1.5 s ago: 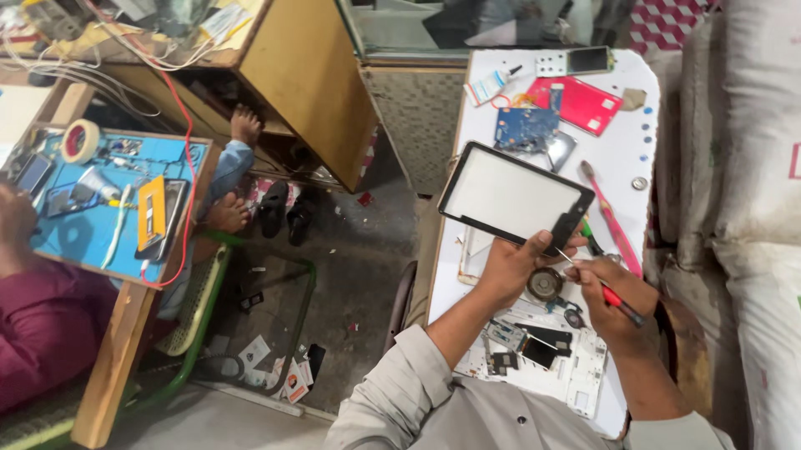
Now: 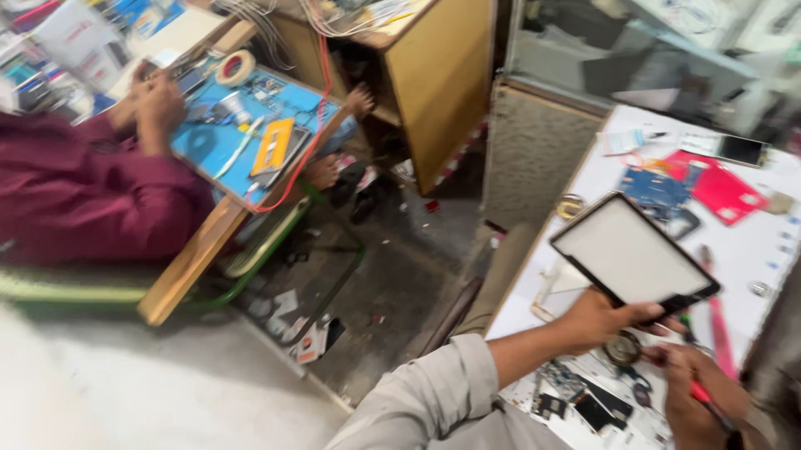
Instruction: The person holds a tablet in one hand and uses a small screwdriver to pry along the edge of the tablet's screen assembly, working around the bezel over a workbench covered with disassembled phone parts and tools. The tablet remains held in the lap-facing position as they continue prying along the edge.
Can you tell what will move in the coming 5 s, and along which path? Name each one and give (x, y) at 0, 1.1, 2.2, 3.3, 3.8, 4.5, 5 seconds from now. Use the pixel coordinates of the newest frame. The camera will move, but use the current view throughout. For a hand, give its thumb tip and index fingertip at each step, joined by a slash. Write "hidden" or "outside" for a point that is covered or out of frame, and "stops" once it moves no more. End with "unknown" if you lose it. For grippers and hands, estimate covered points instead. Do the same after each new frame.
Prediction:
black-framed tablet screen assembly: (633, 257) (634, 245) (632, 247) (629, 246) (609, 238) (572, 238) (579, 259)
red and black screwdriver: (698, 392) (688, 373) (687, 373) (679, 368) (730, 358) (705, 392) (681, 377)
left hand: (657, 309)/(664, 310) (650, 302)/(651, 297) (651, 294)/(659, 297) (647, 297)/(648, 296) (635, 278)/(652, 291) (610, 276)/(634, 264) (622, 306)/(635, 293)
right hand: (688, 346)/(675, 343) (666, 313)/(652, 306) (680, 323)/(669, 317) (657, 321)/(650, 318) (754, 349)/(732, 342) (679, 360)/(691, 347) (657, 348)/(676, 338)

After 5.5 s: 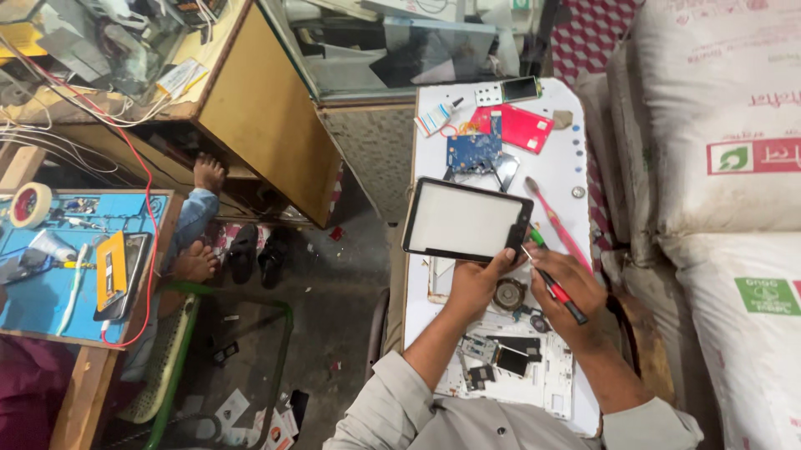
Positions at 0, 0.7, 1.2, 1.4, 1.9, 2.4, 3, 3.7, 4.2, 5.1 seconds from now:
black-framed tablet screen assembly: (467, 221) (476, 214) (488, 199) (485, 201) (475, 209) (468, 208) (465, 194) (477, 205) (477, 211) (480, 198)
red and black screwdriver: (557, 291) (560, 291) (566, 273) (566, 274) (635, 264) (591, 321) (462, 266) (561, 273) (569, 290) (559, 237)
left hand: (511, 251)/(519, 244) (508, 246)/(521, 242) (518, 237)/(519, 247) (513, 236)/(515, 228) (506, 238)/(522, 233) (504, 233)/(518, 232) (501, 230)/(509, 220) (507, 237)/(519, 250) (508, 240)/(518, 233) (518, 232)/(526, 231)
right hand: (535, 270)/(537, 260) (530, 276)/(532, 267) (541, 259)/(539, 257) (537, 264)/(534, 261) (611, 254)/(591, 227) (556, 317)/(529, 288) (444, 308)/(397, 267) (570, 280)/(527, 249) (554, 263)/(538, 260) (556, 250)/(543, 233)

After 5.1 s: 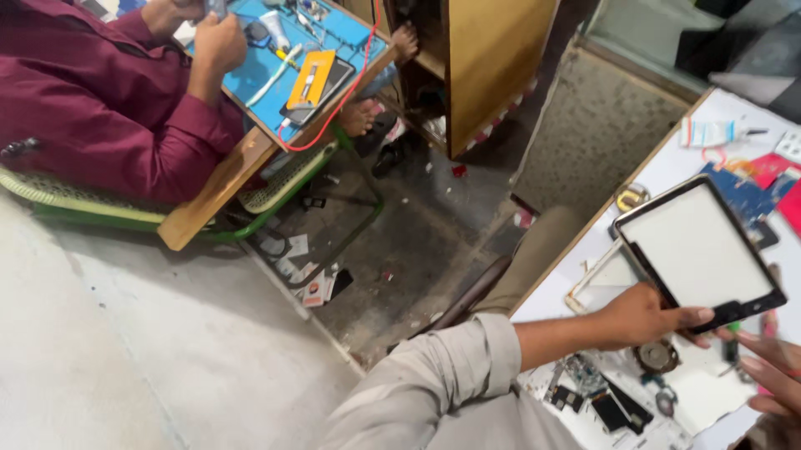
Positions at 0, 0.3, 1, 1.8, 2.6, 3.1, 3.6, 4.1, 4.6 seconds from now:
black-framed tablet screen assembly: (697, 254) (700, 246) (702, 262) (649, 252) (645, 261) (643, 248) (627, 242) (628, 249) (629, 255)
red and black screwdriver: (774, 359) (780, 341) (761, 413) (757, 448) (728, 421) outside outside (708, 416) (711, 419)
left hand: (718, 316)/(720, 320) (713, 307)/(716, 311) (706, 319)/(712, 322) (664, 314)/(672, 311) (665, 321)/(674, 328) (662, 303)/(685, 304) (650, 297)/(674, 298) (655, 317)/(669, 315) (658, 328)/(670, 319)
right hand: (741, 363)/(739, 335) (713, 346)/(708, 303) (789, 406)/(744, 357) (752, 416)/(729, 394) (705, 376)/(720, 376) (752, 413)/(738, 396) outside/(789, 427) (681, 380)/(712, 381) (682, 377)/(706, 379)

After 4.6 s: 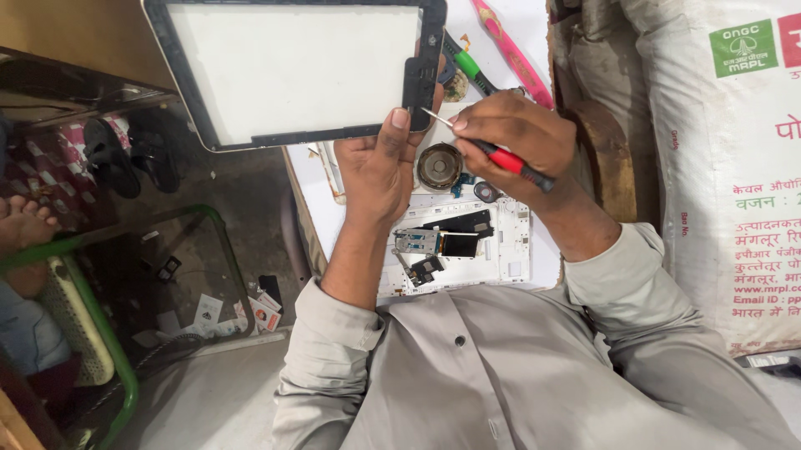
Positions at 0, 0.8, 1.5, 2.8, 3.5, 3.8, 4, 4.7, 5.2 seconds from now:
left hand: (400, 111)/(406, 81) (399, 110)/(403, 79) (395, 117)/(403, 85) (393, 115)/(405, 97) (391, 112)/(401, 93) (392, 114)/(402, 91) (388, 110)/(402, 92) (391, 112)/(409, 100) (394, 116)/(407, 102)
right hand: (452, 138)/(461, 127) (451, 136)/(458, 122) (454, 140)/(461, 124) (450, 150)/(451, 135) (461, 138)/(458, 125) (453, 145)/(453, 131) (444, 156)/(446, 143) (451, 147)/(451, 135) (457, 139)/(457, 126)

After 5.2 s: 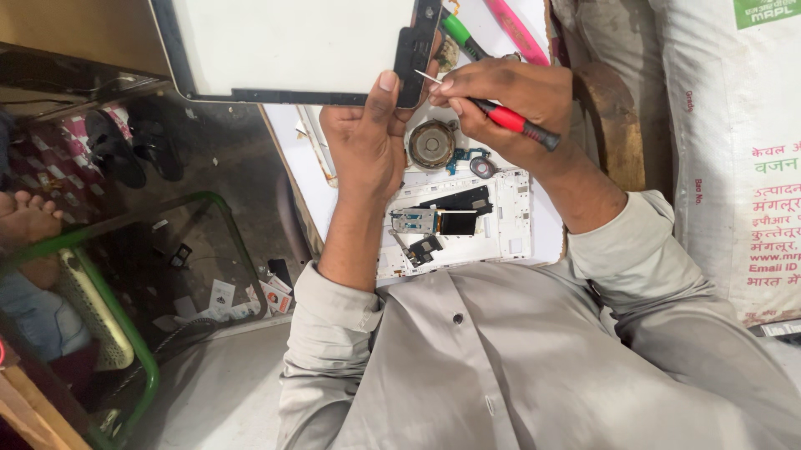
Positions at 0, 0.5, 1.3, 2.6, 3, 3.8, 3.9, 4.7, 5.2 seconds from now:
black-framed tablet screen assembly: (297, 24) (293, 22) (288, 24) (288, 24) (288, 22) (292, 20) (275, 23) (239, 53) (321, 69)
red and black screwdriver: (497, 114) (492, 122) (494, 115) (497, 113) (497, 117) (490, 123) (529, 99) (537, 85) (474, 115)
left hand: (385, 80)/(399, 65) (384, 77)/(398, 54) (382, 77)/(396, 53) (380, 77)/(394, 61) (381, 74)/(394, 55) (383, 70)/(390, 44) (367, 65)/(378, 32) (339, 77)/(349, 20) (410, 94)/(404, 84)
right hand: (452, 101)/(451, 86) (448, 111)/(446, 98) (450, 106)/(450, 92) (452, 101)/(452, 89) (449, 109)/(447, 96) (453, 112)/(450, 99) (484, 80)/(478, 71) (492, 70)/(488, 43) (432, 84)/(442, 74)

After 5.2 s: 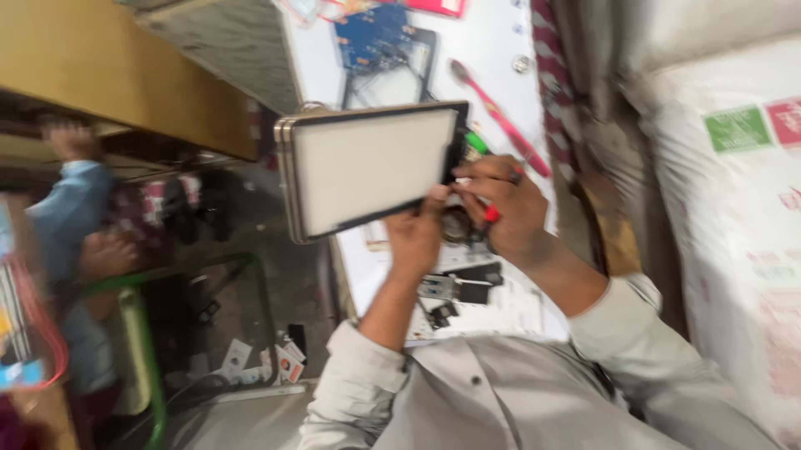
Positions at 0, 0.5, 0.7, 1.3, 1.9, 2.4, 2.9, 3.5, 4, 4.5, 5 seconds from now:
black-framed tablet screen assembly: (373, 167) (411, 126) (397, 114) (411, 103) (404, 103) (401, 115) (401, 109) (395, 101) (394, 97) (387, 102) (370, 134)
red and black screwdriver: (491, 211) (488, 184) (526, 161) (642, 88) (636, 74) (617, 83) (604, 77) (609, 65) (609, 71) (504, 174) (505, 201)
left hand: (440, 191)/(436, 183) (450, 155)/(458, 159) (442, 147)/(449, 151) (448, 143)/(444, 181) (445, 141)/(446, 170) (443, 153)/(442, 186) (444, 146)/(442, 184) (439, 139)/(448, 146) (440, 138)/(448, 134) (430, 149)/(429, 138) (414, 165)/(421, 147)
right hand: (459, 186)/(467, 180) (460, 177)/(462, 168) (490, 150)/(499, 138) (643, 62)/(647, 41) (620, 36)/(615, 52) (610, 53)/(587, 74) (592, 50)/(589, 59) (597, 46)/(590, 37) (592, 51)/(593, 39) (486, 174)/(479, 163) (492, 191)/(485, 185)

